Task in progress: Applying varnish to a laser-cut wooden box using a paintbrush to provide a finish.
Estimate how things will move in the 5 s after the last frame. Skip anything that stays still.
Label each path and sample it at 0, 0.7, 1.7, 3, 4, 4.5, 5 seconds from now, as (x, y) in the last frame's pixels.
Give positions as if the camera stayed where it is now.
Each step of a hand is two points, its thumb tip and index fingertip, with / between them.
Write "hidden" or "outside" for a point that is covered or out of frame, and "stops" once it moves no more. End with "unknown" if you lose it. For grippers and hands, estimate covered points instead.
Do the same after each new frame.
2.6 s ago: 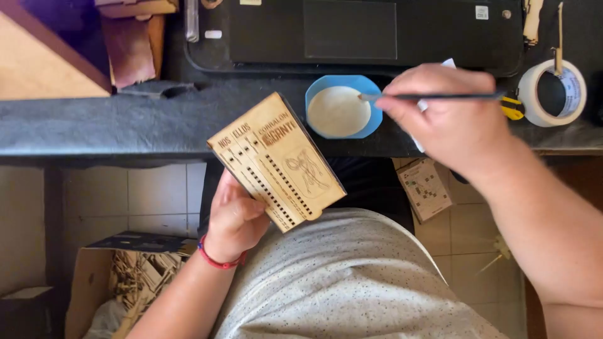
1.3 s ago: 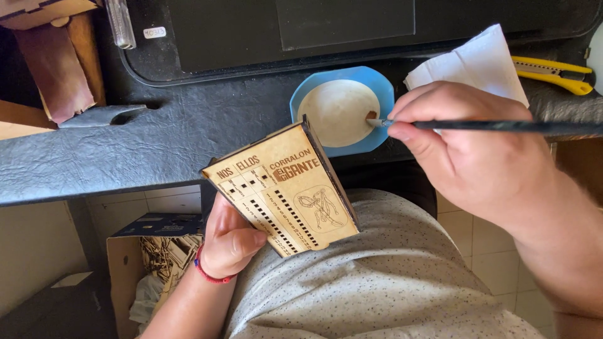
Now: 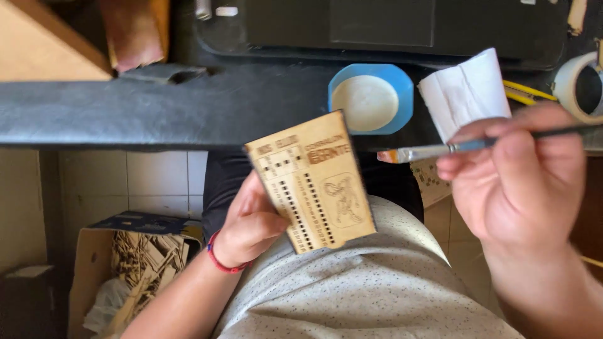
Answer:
engraved wooden box: (311, 183) (318, 194) (317, 177) (303, 159) (310, 166) (312, 169) (319, 176)
dark-handled paintbrush: (495, 142) (410, 231) (374, 303) (380, 256) hidden hidden (401, 297)
left hand: (286, 226)/(304, 161) (299, 244)/(306, 165) (296, 226)/(298, 162) (288, 207)/(285, 149) (288, 220)/(287, 146) (288, 222)/(286, 147) (292, 230)/(290, 146)
right hand: (510, 138)/(491, 139) (390, 229)/(396, 209) (356, 308)/(345, 291) (340, 253)/(318, 231) unknown

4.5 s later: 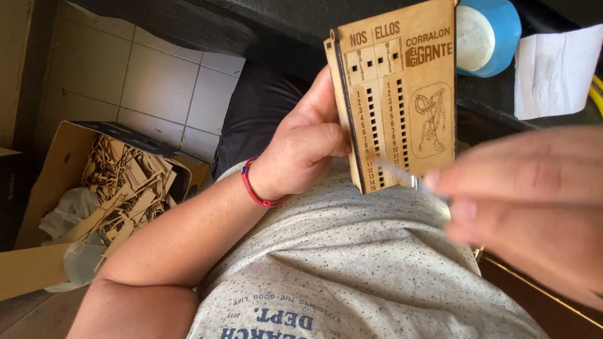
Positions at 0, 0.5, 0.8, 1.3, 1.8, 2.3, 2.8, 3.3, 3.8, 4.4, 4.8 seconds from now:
engraved wooden box: (396, 96) (401, 106) (401, 112) (410, 133) (406, 135) (401, 139) (399, 138) (401, 151) (403, 140) (397, 119) (360, 100)
dark-handled paintbrush: hidden (492, 240) (481, 183) (491, 183) (486, 204) (496, 175) (491, 200) (530, 138) (529, 153) (540, 146) outside
left hand: (345, 151)/(372, 65) (347, 160)/(376, 66) (345, 165)/(376, 69) (348, 173)/(385, 79) (350, 175)/(385, 85) (365, 186)/(386, 74) (362, 183)/(386, 66) (364, 191)/(393, 77) (363, 183)/(391, 65) (372, 172)/(377, 46) (341, 154)/(328, 64)

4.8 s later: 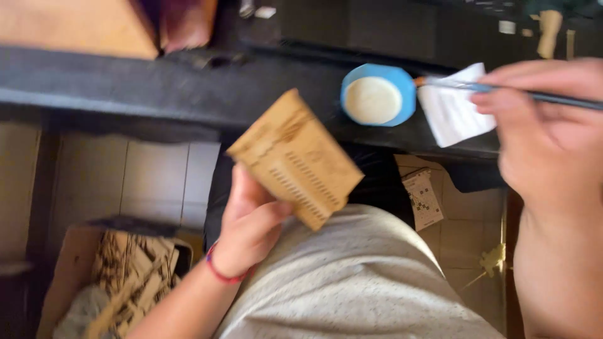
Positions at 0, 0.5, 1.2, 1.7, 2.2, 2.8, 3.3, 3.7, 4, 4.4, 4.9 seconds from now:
engraved wooden box: (296, 160) (310, 145) (317, 149) (316, 153) (315, 151) (340, 167) (340, 185) (334, 179) (330, 170) (329, 167) (331, 162)
dark-handled paintbrush: (514, 92) (451, 117) (471, 125) (458, 120) (454, 90) (421, 152) (432, 216) (433, 233) (444, 205) (438, 218) (430, 230)
left hand: (289, 206)/(266, 138) (285, 182)/(298, 130) (291, 180)/(305, 128) (288, 180)/(303, 129) (287, 181)/(302, 131) (313, 206)/(319, 128) (317, 224)/(319, 136) (320, 224)/(307, 128) (325, 219)/(297, 126) (329, 215)/(296, 125) (334, 207)/(297, 122)
right hand: (491, 87)/(497, 90) (404, 98)/(410, 97) (418, 105)/(424, 103) (405, 97)/(411, 94) (438, 87)/(435, 94) (401, 155)/(410, 143) (382, 190)/(393, 192) (382, 201)/(392, 204) (410, 193)/(432, 192) (389, 200)/(404, 195) (379, 205)/(390, 200)

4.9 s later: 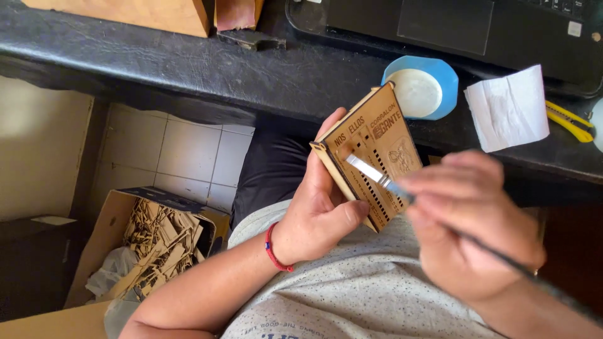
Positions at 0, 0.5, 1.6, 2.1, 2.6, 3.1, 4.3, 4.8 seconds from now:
engraved wooden box: (370, 156) (368, 155) (362, 151) (375, 178) (377, 191) (380, 199) (377, 196) (375, 199)
dark-handled paintbrush: (471, 238) (481, 211) (482, 196) (503, 183) (502, 210) (483, 238) (478, 214) (494, 252)
left hand: (368, 202)/(340, 113) (367, 201)/(338, 113) (360, 196)/(330, 109) (353, 215)/(353, 122) (342, 228)/(365, 129) (344, 230)/(371, 134) (338, 228)/(371, 133) (336, 226)/(370, 137)
right hand: (417, 205)/(430, 201) (443, 192)/(454, 184) (437, 183)/(450, 176) (435, 179)/(449, 172) (468, 220)/(469, 199) (437, 234)/(431, 216) (419, 218)/(416, 206) (446, 234)/(446, 208)

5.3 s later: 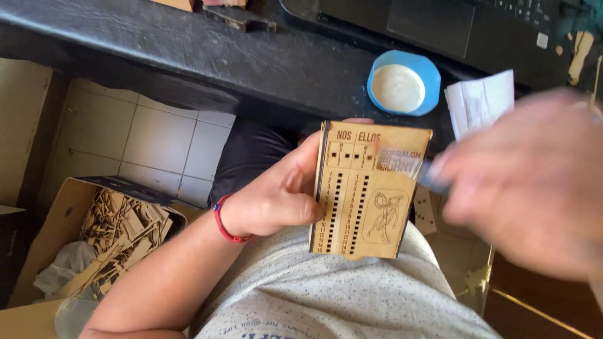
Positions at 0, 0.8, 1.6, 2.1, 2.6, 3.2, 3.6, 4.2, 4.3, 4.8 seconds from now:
engraved wooden box: (367, 188) (366, 177) (373, 179) (376, 173) (374, 176) (366, 170) (364, 164) (352, 153) (352, 158) (339, 145)
dark-handled paintbrush: (490, 207) (485, 211) (513, 202) (489, 204) (484, 209) (464, 233) (453, 251) (437, 222) (433, 225) (419, 256)
left hand: (325, 212)/(372, 126) (334, 213)/(362, 114) (330, 214)/(368, 119) (346, 212)/(373, 117) (337, 210)/(367, 116) (330, 207)/(358, 114) (332, 199)/(352, 110) (308, 142)/(334, 97) (288, 132)/(333, 92) (271, 117)/(326, 74)
right hand: (462, 195)/(455, 188) (442, 204)/(463, 191) (527, 219)/(562, 213) (449, 195)/(483, 194) (460, 205)/(484, 193) (409, 215)/(412, 206) (383, 230)/(402, 225) (376, 199)/(398, 185) (375, 202)/(395, 189) (370, 242)/(385, 222)

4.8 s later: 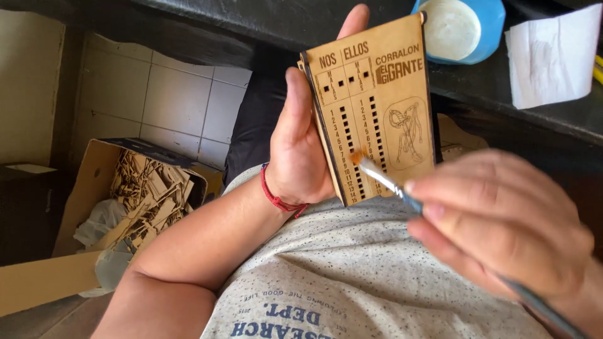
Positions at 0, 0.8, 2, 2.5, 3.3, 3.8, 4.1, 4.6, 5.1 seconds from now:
engraved wooden box: (371, 109) (364, 104) (348, 87) (370, 72) (366, 72) (362, 74) stops
dark-handled paintbrush: (466, 247) (477, 263) outside (579, 69) (581, 64) (561, 59) (583, 42) (589, 69) (597, 37)
left hand: (291, 73)/(360, 17) (283, 66)/(358, 14) (277, 44)/(358, 10) (316, 18)/(385, 7) (314, 15)/(376, 8) stops
right hand: (404, 225)/(426, 205) (422, 261)/(443, 235) (582, 49)/outside (514, 41)/(516, 39) (499, 51)/(504, 47) (484, 49)/(490, 42) (512, 36)/(515, 31) (506, 58)/(509, 53) (513, 48)/(506, 48)

